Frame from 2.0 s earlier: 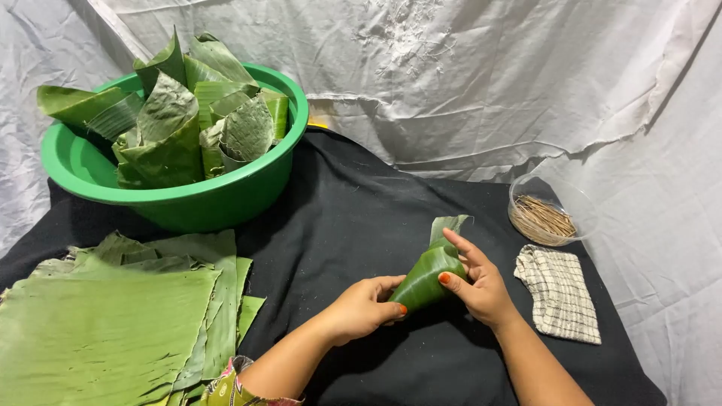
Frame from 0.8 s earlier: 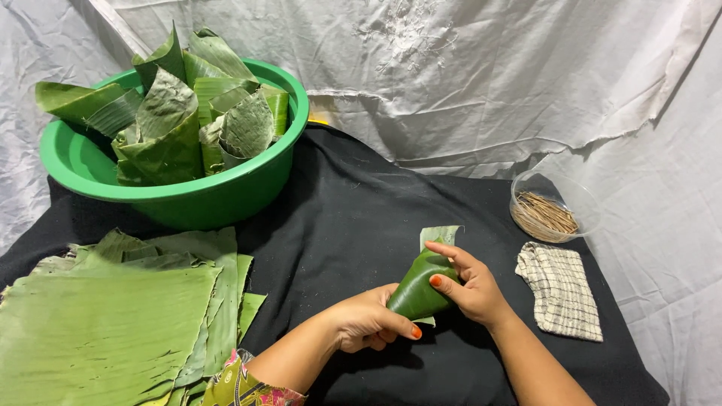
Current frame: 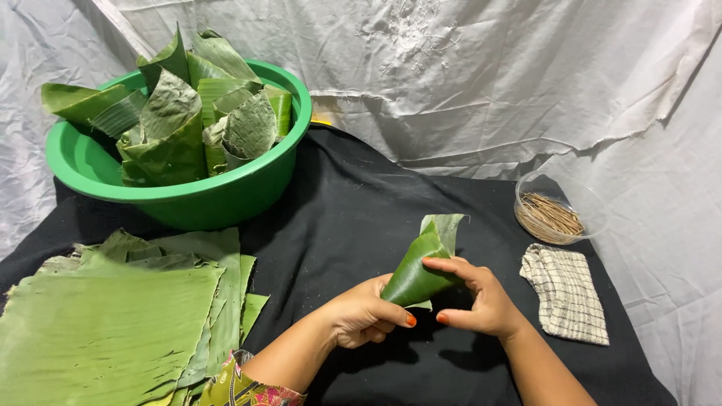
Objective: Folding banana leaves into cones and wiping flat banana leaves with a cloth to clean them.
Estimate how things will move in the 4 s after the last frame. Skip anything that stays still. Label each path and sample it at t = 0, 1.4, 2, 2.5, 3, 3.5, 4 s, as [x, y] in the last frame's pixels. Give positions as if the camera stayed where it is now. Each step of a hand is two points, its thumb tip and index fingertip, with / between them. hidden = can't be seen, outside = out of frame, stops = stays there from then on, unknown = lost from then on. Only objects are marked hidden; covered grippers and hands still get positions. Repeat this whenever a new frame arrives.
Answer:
banana leaf cone: [422, 271] [432, 276] [413, 239] [398, 237] [397, 237] [387, 266] [380, 270]
left hand: [411, 323]/[413, 291] [410, 302]/[394, 294] [396, 270]/[376, 272] [409, 281]/[385, 282] [384, 257]/[357, 234] [399, 275]/[402, 277] [385, 266]/[391, 271]
right hand: [435, 316]/[426, 264] [431, 289]/[429, 260] [433, 279]/[438, 264] [417, 295]/[421, 253] [425, 287]/[426, 247] [426, 290]/[418, 263] [419, 296]/[407, 275]

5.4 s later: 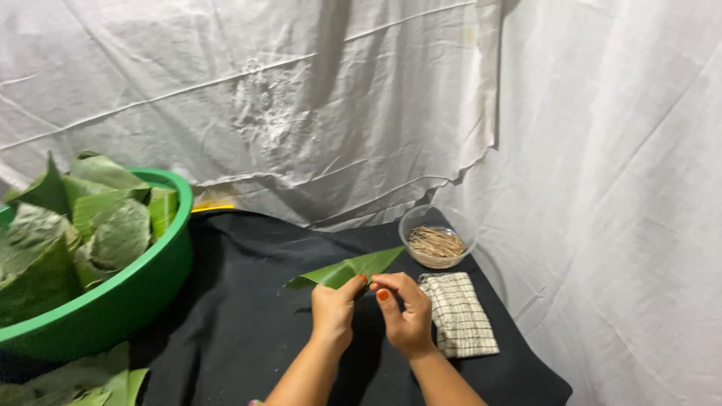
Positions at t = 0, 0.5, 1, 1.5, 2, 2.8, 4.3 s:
banana leaf cone: [347, 271] [369, 267] [363, 268] [363, 268] stops
wooden toothpick: hidden hidden hidden hidden hidden [420, 228] [384, 271]
left hand: [364, 277]/[358, 289] [383, 269]/[381, 273] [379, 267]/[380, 273] [381, 269]/[378, 283] [379, 270]/[376, 283] [378, 270]/[379, 275] [386, 278]/[380, 277]
right hand: [382, 291]/[374, 280] [410, 277]/[395, 277] [429, 227]/[425, 230] [419, 240]/[419, 241] [427, 238]/[427, 241] [422, 228]/[421, 227] [389, 273]/[385, 270]

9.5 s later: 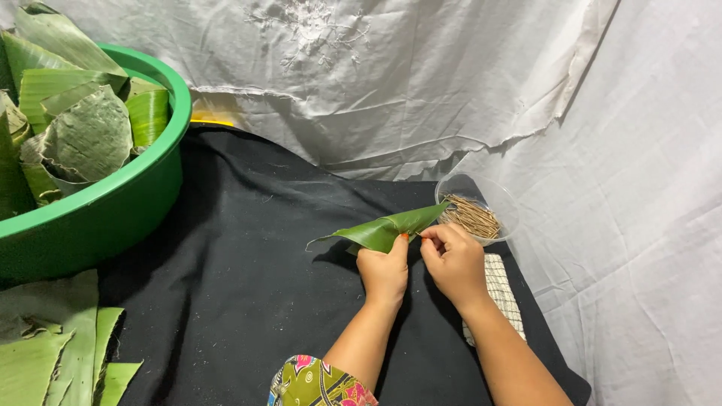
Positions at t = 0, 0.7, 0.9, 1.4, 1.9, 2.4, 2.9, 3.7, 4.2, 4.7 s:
left hand: [403, 241]/[396, 239] [403, 242]/[398, 247] [404, 243]/[397, 243] [404, 242]/[396, 241] [403, 242]/[393, 238] [402, 232]/[390, 229] [406, 232]/[394, 228] [408, 236]/[397, 232] [405, 232]/[393, 225] [403, 227]/[390, 221]

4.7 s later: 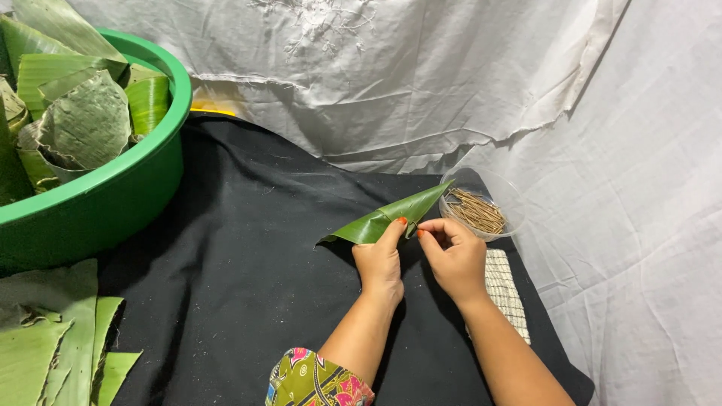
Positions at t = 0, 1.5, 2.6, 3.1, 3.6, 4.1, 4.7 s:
banana leaf cone: [388, 218] [396, 217] [423, 214] [424, 199] [413, 171] [424, 164] [479, 202]
left hand: [407, 221]/[393, 216] [413, 219]/[403, 210] [426, 221]/[412, 208] [382, 210]/[378, 205] [432, 225]/[422, 204] [421, 221]/[410, 197] [424, 232]/[429, 209]
right hand: [424, 231]/[421, 226] [428, 227]/[445, 236] [465, 213]/[474, 207] [482, 210]/[483, 211] [448, 222]/[454, 219] [432, 227]/[435, 222] [524, 204]/[488, 184]

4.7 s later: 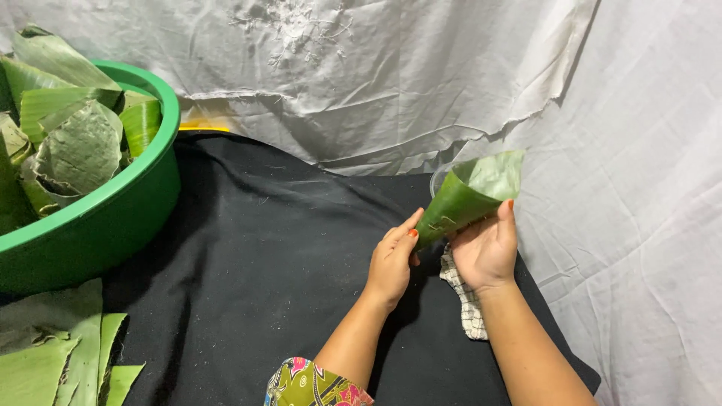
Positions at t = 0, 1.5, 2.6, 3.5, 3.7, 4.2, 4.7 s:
banana leaf cone: [465, 200] [321, 184] outside outside outside outside outside
green plastic basin: [74, 175] [74, 175] [74, 175] [74, 175] [74, 175] [74, 175] [31, 176]
left hand: [412, 234]/[417, 210] [296, 210]/[302, 220] [12, 160]/[38, 161] [1, 176]/[19, 151] [26, 188]/[57, 166] outside outside
right hand: [509, 199]/[472, 181] [401, 144]/[373, 125] [101, 81]/[111, 91] [60, 135]/[69, 98] [71, 166]/[58, 134] [86, 177]/[61, 129] [121, 166]/[138, 153]

